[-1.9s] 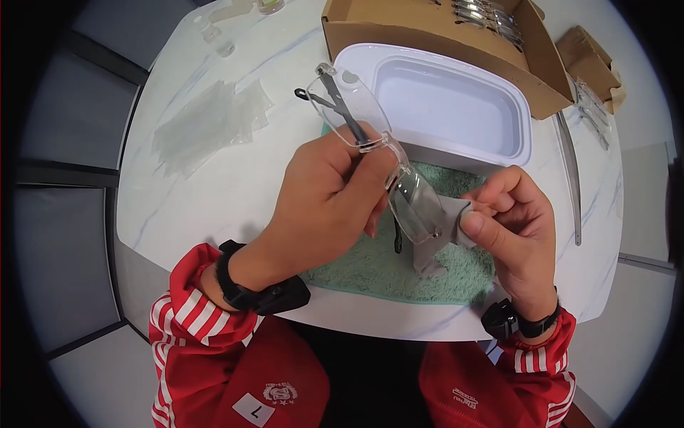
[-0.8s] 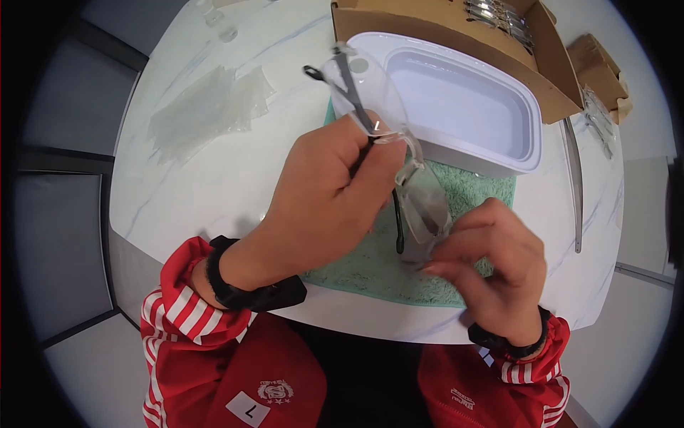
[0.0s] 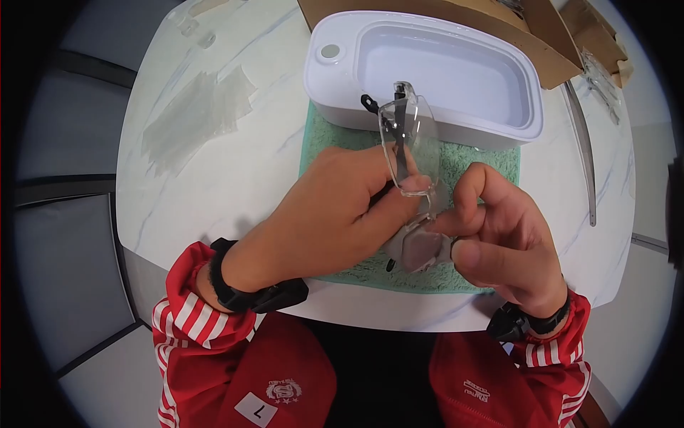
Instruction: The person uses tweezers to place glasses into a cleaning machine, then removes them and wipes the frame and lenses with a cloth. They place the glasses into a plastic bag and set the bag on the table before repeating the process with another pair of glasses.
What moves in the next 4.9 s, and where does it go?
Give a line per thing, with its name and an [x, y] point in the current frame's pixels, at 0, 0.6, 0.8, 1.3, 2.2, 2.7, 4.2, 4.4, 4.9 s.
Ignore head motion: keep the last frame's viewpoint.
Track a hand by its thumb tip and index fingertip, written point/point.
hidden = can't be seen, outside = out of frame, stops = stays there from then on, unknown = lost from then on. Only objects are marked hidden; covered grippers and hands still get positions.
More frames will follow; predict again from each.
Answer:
clear eyeglasses with black temples: [420, 193] [423, 199] [410, 172] [396, 159] [415, 184] [399, 166] [410, 177] [418, 187] [405, 165]
gray lens cloth: [423, 247] [433, 245] [442, 231] [446, 205] [432, 237] [455, 212] [423, 224] [427, 235] [449, 205]
left hand: [409, 195]/[406, 198] [415, 193]/[405, 204] [402, 160]/[395, 191] [403, 147]/[397, 180] [407, 185]/[404, 199] [404, 154]/[398, 182] [403, 176]/[398, 185] [412, 177]/[402, 190] [403, 153]/[400, 182]
right hand: [460, 250]/[469, 209] [485, 244]/[498, 206] [490, 232]/[504, 201] [491, 204]/[511, 186] [472, 238]/[486, 218] [496, 210]/[521, 202] [435, 269]/[474, 241] [446, 257]/[491, 229] [486, 204]/[519, 192]

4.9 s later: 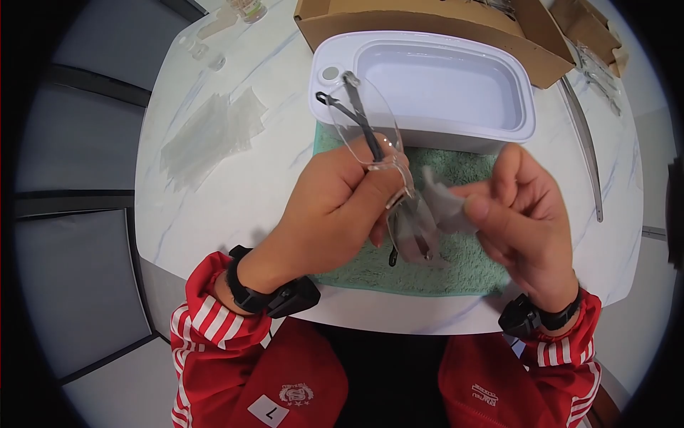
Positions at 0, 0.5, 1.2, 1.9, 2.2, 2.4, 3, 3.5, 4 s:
clear eyeglasses with black temples: [398, 175] [417, 195] [419, 198] [391, 188] [388, 170] [380, 163] [401, 185] [408, 193] [398, 179]
gray lens cloth: [440, 210] [420, 251] [421, 241] [425, 234] [429, 230] [432, 217] [425, 236] [422, 239] [427, 226]
left hand: [394, 164]/[395, 191] [405, 195]/[405, 210] [409, 191]/[407, 205] [398, 169]/[403, 189] [386, 154]/[390, 188] [379, 147]/[382, 177] [396, 175]/[399, 199] [401, 188]/[406, 200] [394, 172]/[398, 196]
right hand: [476, 207]/[509, 192] [485, 267]/[485, 222] [511, 255]/[490, 207] [514, 232]/[491, 198] [485, 240]/[488, 199] [481, 218]/[494, 187] [481, 230]/[480, 199] [484, 234]/[476, 201] [475, 216]/[484, 193]

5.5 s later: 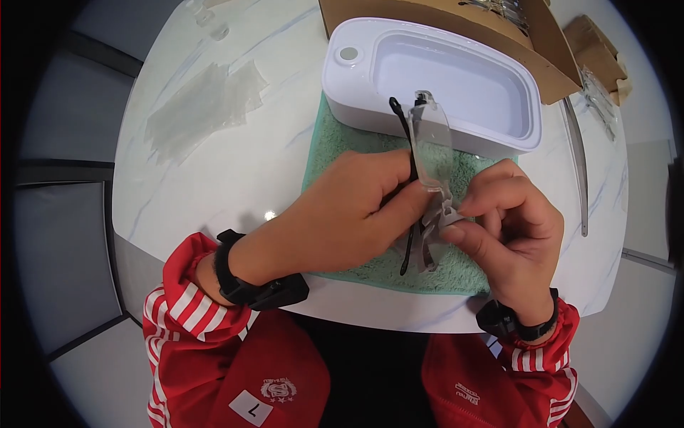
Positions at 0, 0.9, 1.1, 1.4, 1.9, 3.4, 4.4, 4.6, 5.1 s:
clear eyeglasses with black temples: [434, 193] [428, 194] [431, 195] [428, 192] [424, 185] [421, 203] [423, 194] [423, 193] [413, 198]
gray lens cloth: [440, 225] [424, 236] [428, 235] [426, 242] [428, 233] [448, 220] [431, 243] [438, 235] [439, 224]
left hand: [426, 185]/[424, 204] [420, 186]/[408, 195] [418, 186]/[409, 191] [415, 183]/[407, 187] [410, 176]/[408, 194] [416, 196]/[421, 215] [408, 191]/[414, 203] [418, 189]/[418, 207] [418, 187]/[415, 209]
right hand: [449, 234]/[467, 215] [425, 249]/[454, 233] [428, 254]/[461, 234] [424, 257]/[459, 230] [433, 242]/[460, 217] [453, 248]/[458, 198] [463, 251]/[460, 210] [465, 232]/[468, 198] [470, 231]/[472, 196]

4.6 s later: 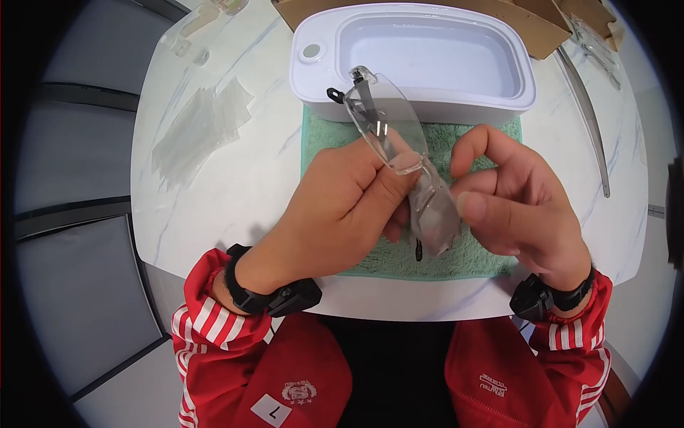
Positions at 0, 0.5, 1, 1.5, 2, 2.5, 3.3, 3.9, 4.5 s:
clear eyeglasses with black temples: [414, 171] [404, 179] [404, 168] [409, 165] [420, 194] [420, 183] [432, 191] [442, 208] [438, 223]
gray lens cloth: [435, 214] [433, 201] [449, 194] [435, 220] [446, 197] [455, 183] [440, 196] [446, 187] [457, 189]
left hand: [406, 167]/[412, 187] [407, 165]/[410, 189] [406, 155]/[407, 188] [411, 156]/[411, 185] [410, 196]/[422, 196] [413, 182]/[428, 193] [424, 191]/[401, 201] [426, 208]/[421, 206] [430, 223]/[410, 217]
right hand: [464, 206]/[464, 167] [468, 204]/[466, 164] [471, 175]/[486, 155] [463, 205]/[471, 179] [475, 167]/[481, 153] [484, 169]/[485, 143] [438, 218]/[448, 201] [446, 202]/[467, 179] [454, 193]/[495, 163]

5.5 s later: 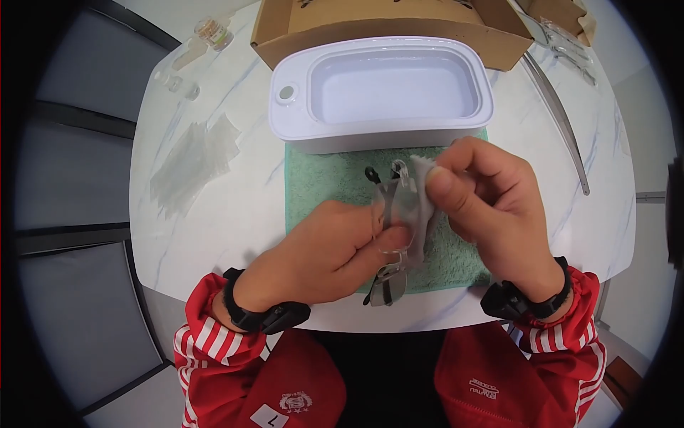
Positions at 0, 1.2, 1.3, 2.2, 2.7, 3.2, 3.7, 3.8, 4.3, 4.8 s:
clear eyeglasses with black temples: [393, 245] [401, 244] [401, 243] [385, 226] [394, 231] [391, 232] [381, 217] [378, 214] [323, 184] [330, 174]
gray lens cloth: [418, 203] [408, 213] [406, 214] [395, 207] [400, 199] [390, 204] [406, 212] [407, 220] [412, 231] [412, 231]
left hand: [393, 239]/[390, 252] [390, 238]/[401, 240] [390, 240]/[404, 234] [379, 221]/[396, 212] [377, 228]/[405, 206] [379, 224]/[409, 199] [372, 205]/[392, 211] [371, 204]/[377, 222] [324, 161]/[340, 198] [319, 152]/[340, 189]
right hand: [429, 184]/[436, 185] [446, 206]/[444, 168] [446, 202]/[446, 166] [446, 213]/[447, 179] [459, 190]/[461, 166] [454, 209]/[451, 176] [439, 195]/[457, 170] [442, 186]/[466, 164] [439, 193]/[457, 168] [428, 273]/[444, 243]

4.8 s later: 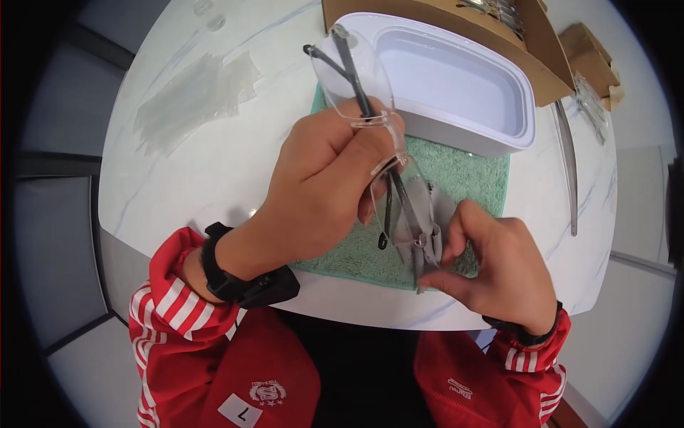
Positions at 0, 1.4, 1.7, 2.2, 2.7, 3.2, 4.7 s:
clear eyeglasses with black temples: [388, 144] [424, 215] [412, 237] [413, 233] [418, 215] [419, 207] [419, 179]
gray lens cloth: [423, 228] [448, 188] [442, 202] [430, 205] [434, 190] [437, 215] [422, 235]
left hand: [388, 117]/[390, 164] [420, 210]/[412, 216] [402, 232]/[414, 225] [407, 230]/[446, 210] [411, 207]/[404, 205] [416, 195]/[417, 210] [406, 172]/[395, 184]
right hand: [438, 274]/[465, 246] [477, 207]/[483, 202] [487, 195]/[488, 181] [496, 219]/[505, 187] [479, 228]/[494, 198] [464, 217]/[488, 199] [463, 220]/[473, 211]

